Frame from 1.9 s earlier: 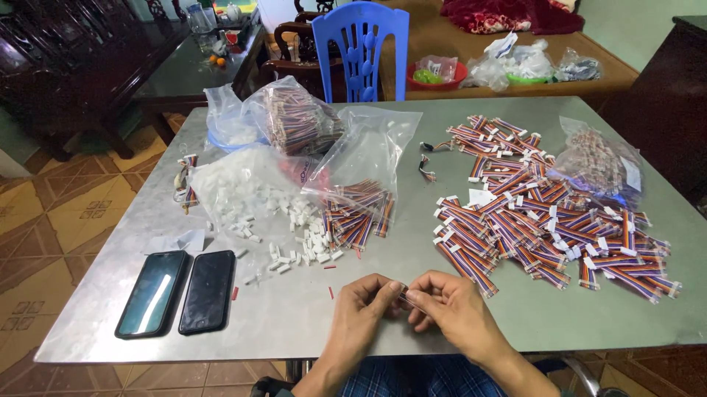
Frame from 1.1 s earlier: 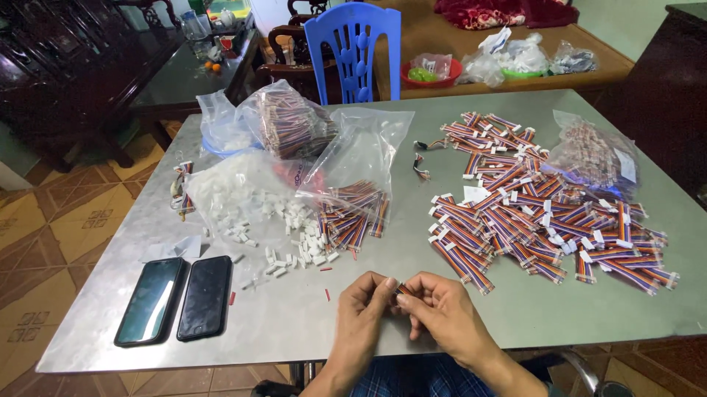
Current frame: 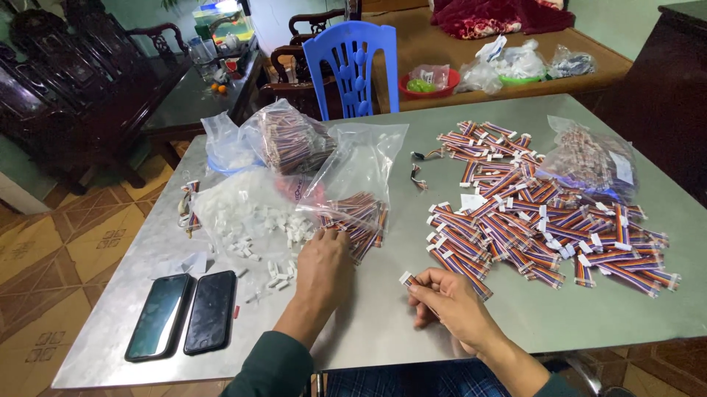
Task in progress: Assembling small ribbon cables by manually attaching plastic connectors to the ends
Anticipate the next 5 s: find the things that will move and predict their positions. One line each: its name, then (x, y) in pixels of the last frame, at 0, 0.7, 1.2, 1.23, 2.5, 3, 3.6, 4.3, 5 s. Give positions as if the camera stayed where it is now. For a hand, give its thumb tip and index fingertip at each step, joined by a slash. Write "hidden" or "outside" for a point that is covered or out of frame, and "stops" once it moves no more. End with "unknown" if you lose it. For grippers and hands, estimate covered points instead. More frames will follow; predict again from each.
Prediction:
striped ribbon cable: (421, 290) (442, 273) stops
striped ribbon cable: hidden (411, 284) (402, 276) (401, 276) (406, 323) (396, 298) (409, 293) stops
left hand: (337, 255)/(342, 251) (393, 302)/(392, 299) (401, 301)/(401, 307) (401, 301)/(402, 307) (394, 296)/(397, 300) (387, 290)/(382, 306) (336, 272)/(334, 278) (390, 289)/(388, 288) (391, 288)/(397, 281)
right hand: (410, 287)/(413, 296) (406, 286)/(417, 299) (396, 298)/(389, 296) (396, 298)/(391, 298) (394, 312)/(406, 325) (389, 303)/(385, 312) (404, 293)/(403, 301) (405, 291)/(399, 293) (404, 295)/(400, 304)

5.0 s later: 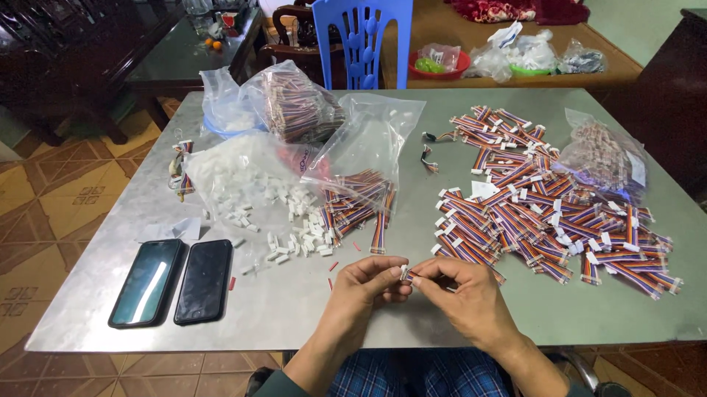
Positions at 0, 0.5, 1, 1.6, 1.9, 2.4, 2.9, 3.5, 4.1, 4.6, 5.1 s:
striped ribbon cable: (423, 279) (421, 284) (422, 286) (421, 284) (422, 285) (419, 283) (416, 282) (420, 283) (449, 260) (447, 252) (444, 256)
white plastic connector: (404, 271) (408, 278) (408, 281) (409, 281) (409, 281) (405, 277) (406, 277) (406, 276) (425, 253) (429, 245) (423, 249)
left hand: (402, 271)/(407, 264) (406, 276)/(411, 269) (404, 284)/(410, 274) (404, 283)/(411, 272) (406, 284)/(412, 275) (402, 270)/(405, 285) (405, 274)/(404, 289) (401, 270)/(401, 287) (403, 269)/(402, 256) (358, 251)/(368, 244) (390, 281)/(372, 263)
right hand: (415, 279)/(411, 288) (419, 282)/(420, 294) (416, 287)/(423, 297) (412, 283)/(421, 297) (414, 289)/(420, 301) (407, 283)/(410, 295) (410, 281)/(410, 292) (403, 285)/(409, 295) (430, 262)/(429, 272) (429, 273)/(428, 261) (413, 274)/(419, 259)

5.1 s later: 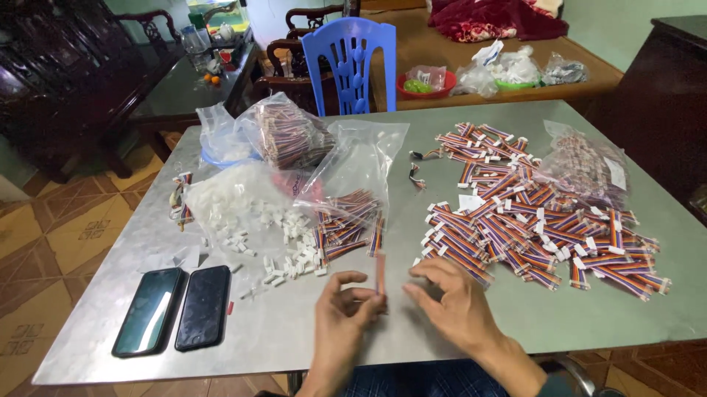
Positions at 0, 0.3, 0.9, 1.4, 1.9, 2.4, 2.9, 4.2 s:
striped ribbon cable: (381, 280) (395, 279) (407, 287) (407, 288) (407, 330) (395, 297) (406, 292) (408, 286)
left hand: (383, 298)/(365, 281) (395, 300)/(376, 280) (403, 311)/(386, 287) (402, 309)/(383, 288) (395, 298)/(397, 294) (384, 290)/(380, 304) (325, 275)/(322, 273) (377, 279)/(387, 269)
right hand: (405, 289)/(410, 275) (402, 290)/(386, 296) (396, 296)/(402, 305) (397, 296)/(395, 303) (390, 310)/(409, 325) (387, 302)/(384, 310) (401, 293)/(400, 300) (403, 288)/(400, 291)

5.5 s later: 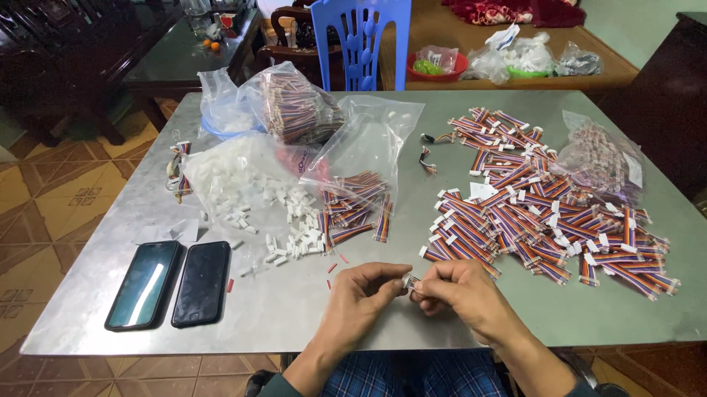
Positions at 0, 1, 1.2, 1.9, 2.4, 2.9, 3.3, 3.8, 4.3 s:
left hand: (402, 283)/(411, 268) (401, 286)/(409, 275) (402, 286)/(410, 274) (401, 284)/(409, 275) (401, 273)/(404, 288) (397, 271)/(397, 288) stops
right hand: (417, 286)/(419, 296) (413, 286)/(417, 295) (411, 286)/(423, 295) (411, 287)/(411, 291) (406, 285)/(406, 291) (408, 281)/(410, 289) (407, 283)/(406, 292) stops

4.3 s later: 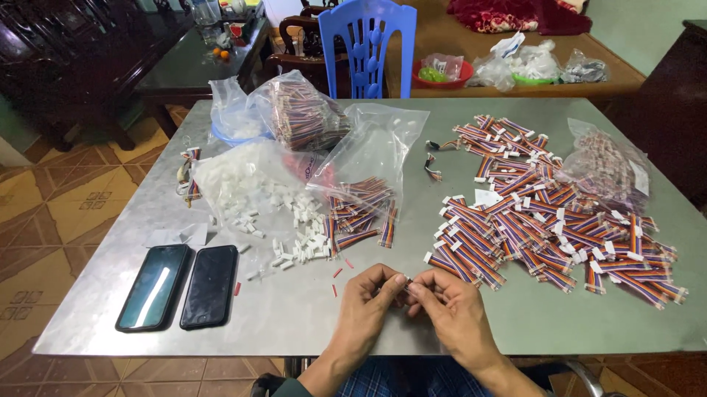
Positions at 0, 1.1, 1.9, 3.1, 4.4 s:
striped ribbon cable: (418, 290) (415, 288) (425, 282) (430, 283) (436, 284)
white plastic connector: (408, 281) (403, 278) (408, 266) (415, 273) (418, 275)
left hand: (403, 276)/(403, 291) (398, 272)/(397, 289) (341, 244)/(347, 242) (382, 276)/(397, 273) (385, 269)/(370, 264)
right hand: (411, 286)/(406, 296) (405, 289)/(411, 309) (414, 277)/(412, 290) (418, 285)/(414, 285) (432, 285)/(444, 285)

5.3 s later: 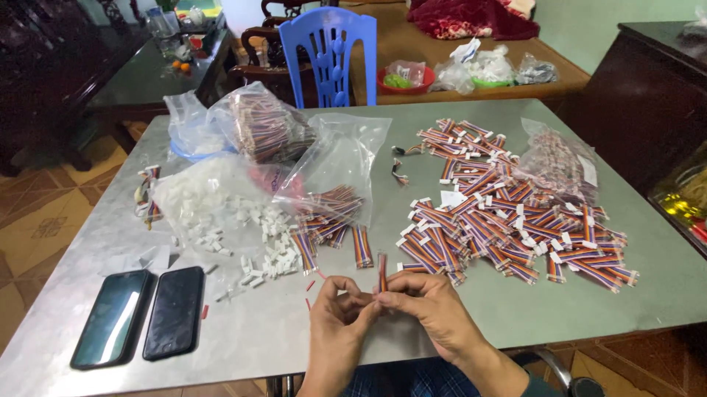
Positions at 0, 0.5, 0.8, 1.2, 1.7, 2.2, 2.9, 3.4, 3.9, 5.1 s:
striped ribbon cable: (382, 279) (387, 285) (398, 296) (396, 311) (391, 328) (378, 296) (385, 291) (397, 287) (391, 290) (397, 299)
white plastic connector: hidden hidden hidden hidden hidden hidden hidden (363, 283) (373, 284) (384, 295)
left hand: (382, 301)/(356, 296) (387, 304)/(361, 301) (398, 318)/(371, 305) (377, 303)/(379, 292) (378, 296)/(379, 303) (370, 289)/(367, 300) (258, 280)/(255, 282) (372, 285)/(364, 284) (370, 284)/(374, 273) (379, 295)/(386, 284)
right hand: (377, 298)/(379, 302) (378, 303)/(385, 310) (392, 285)/(407, 296) (386, 293)/(406, 305) (375, 311)/(392, 321) (374, 300)/(372, 306) (381, 292)/(379, 299) (390, 285)/(390, 294) (386, 291)/(386, 302) (394, 298)/(399, 309)

